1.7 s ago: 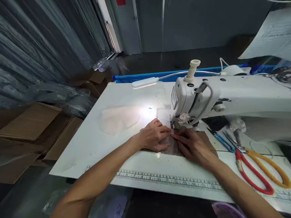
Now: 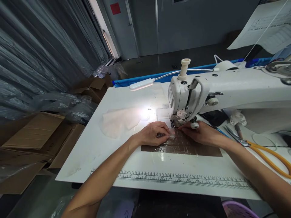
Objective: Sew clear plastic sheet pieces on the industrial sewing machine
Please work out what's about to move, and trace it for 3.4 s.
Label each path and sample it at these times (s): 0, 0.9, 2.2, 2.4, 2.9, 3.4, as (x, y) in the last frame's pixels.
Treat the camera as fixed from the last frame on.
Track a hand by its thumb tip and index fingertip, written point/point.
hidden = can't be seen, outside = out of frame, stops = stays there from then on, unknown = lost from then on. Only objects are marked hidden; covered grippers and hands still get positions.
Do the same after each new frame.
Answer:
left hand: (169, 138)/(170, 140) (170, 140)/(170, 143) (171, 142)/(171, 144) (170, 145)/(172, 145) (169, 145)/(171, 140) (170, 142)/(172, 133)
right hand: (183, 130)/(179, 132) (181, 136)/(174, 129) (180, 139)/(172, 133) (180, 139)/(172, 134) (179, 139)/(172, 131) (179, 138)/(172, 131)

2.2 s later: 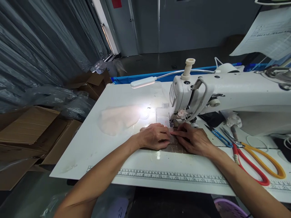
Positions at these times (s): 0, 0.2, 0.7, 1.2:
left hand: (170, 141)/(169, 143) (168, 144)/(171, 144) (168, 143)/(169, 138) (168, 141)/(171, 132)

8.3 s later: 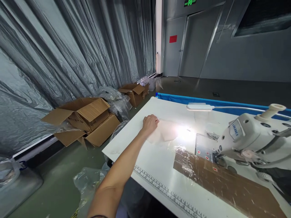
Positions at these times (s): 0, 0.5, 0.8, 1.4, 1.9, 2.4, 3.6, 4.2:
clear plastic sheet piece: (158, 129) (185, 148) (199, 167) (215, 178) (209, 180) (216, 184) outside (210, 176)
left hand: (157, 121)/(158, 124) (185, 144)/(185, 144) (202, 178)/(204, 175) (196, 169)/(202, 174) (174, 129)/(169, 131) (199, 153)/(202, 151) outside (210, 175)/(211, 167)

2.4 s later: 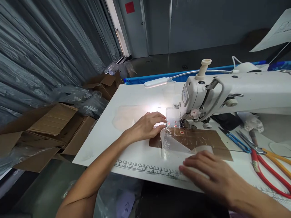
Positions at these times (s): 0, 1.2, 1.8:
clear plastic sheet piece: (178, 147) (204, 187) (178, 141)
left hand: (164, 127)/(167, 124) (190, 201)/(196, 204) (176, 141)/(178, 134)
right hand: (194, 176)/(180, 171) (197, 205)/(175, 159) (186, 144)/(184, 137)

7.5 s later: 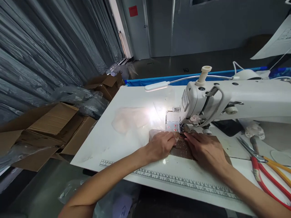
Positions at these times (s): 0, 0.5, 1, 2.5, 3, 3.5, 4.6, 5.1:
clear plastic sheet piece: (175, 144) (180, 161) (172, 151) (171, 137) (169, 138) (168, 137) (172, 135) (171, 137)
blue thread snips: (205, 142) (191, 142) (181, 142) (225, 141) stops
left hand: (174, 142)/(173, 145) (197, 202)/(198, 185) (182, 177)/(182, 163) (177, 127)/(176, 130) (175, 122)/(175, 124) (167, 116)/(167, 117) (178, 127)/(177, 126) (174, 132)/(177, 134)
right hand: (191, 141)/(185, 134) (193, 144)/(196, 152) (179, 139)/(190, 151) unknown

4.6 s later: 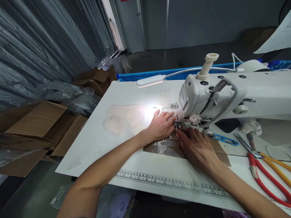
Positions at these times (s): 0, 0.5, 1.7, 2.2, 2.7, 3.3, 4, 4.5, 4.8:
clear plastic sheet piece: (168, 134) (168, 136) (174, 140) (174, 142) (173, 141) (173, 141) (174, 141) (172, 146) (170, 147)
left hand: (175, 126)/(173, 124) (170, 131)/(174, 133) (176, 153)/(177, 136) (189, 160)/(183, 144) (177, 143)/(176, 136) (176, 141)/(175, 133) (178, 144)/(178, 134) (178, 152)/(181, 153) (181, 157)/(184, 154)
right hand: (183, 140)/(179, 131) (188, 139)/(182, 134) (195, 138)/(188, 133) (184, 141)/(181, 139) (184, 143)/(180, 139) (182, 145)/(178, 141) (185, 142)/(187, 143) (194, 149)/(196, 150) (211, 150)/(213, 150)

